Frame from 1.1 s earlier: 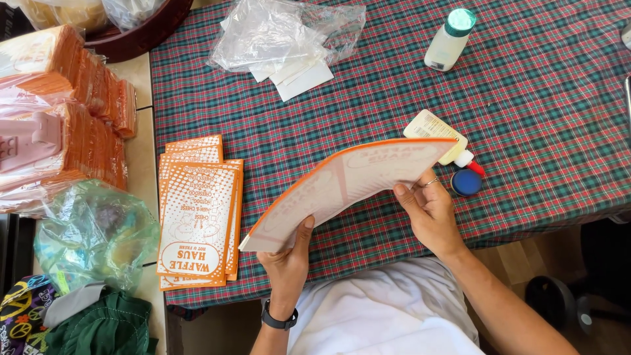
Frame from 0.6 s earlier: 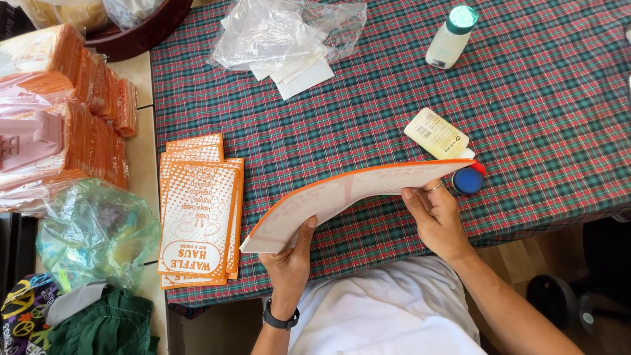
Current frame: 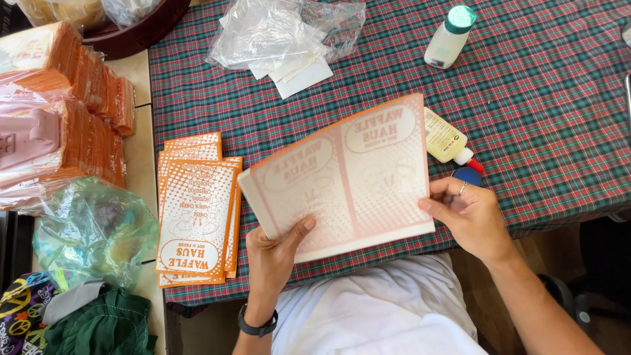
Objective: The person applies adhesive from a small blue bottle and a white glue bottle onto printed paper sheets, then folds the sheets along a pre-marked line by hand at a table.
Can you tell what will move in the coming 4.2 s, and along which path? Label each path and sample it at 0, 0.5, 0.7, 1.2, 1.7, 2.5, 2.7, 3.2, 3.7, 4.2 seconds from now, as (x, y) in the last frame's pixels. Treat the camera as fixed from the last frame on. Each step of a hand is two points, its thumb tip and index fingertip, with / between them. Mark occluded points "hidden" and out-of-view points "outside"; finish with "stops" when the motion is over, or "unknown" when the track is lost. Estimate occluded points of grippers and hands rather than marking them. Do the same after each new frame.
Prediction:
stack of printed Waffle Haus paper sheets: (340, 181) (350, 202) stops
left hand: (313, 223)/(288, 253) (317, 233)/(303, 226) (362, 262)/(360, 255) (359, 255)/(358, 257) (358, 254)/(357, 259) (355, 252)/(356, 257) (345, 253)/(356, 254) (361, 255)/(356, 254) (358, 252)/(356, 251) (310, 276)/(302, 272)
right hand: (421, 204)/(420, 195) (419, 218)/(418, 211) (419, 217)/(418, 213) (418, 218)/(418, 210) (423, 218)/(423, 207) (377, 245)/(382, 246) (369, 256)/(375, 251) (366, 253)/(368, 249) (358, 255)/(361, 248) (362, 252)/(364, 255)

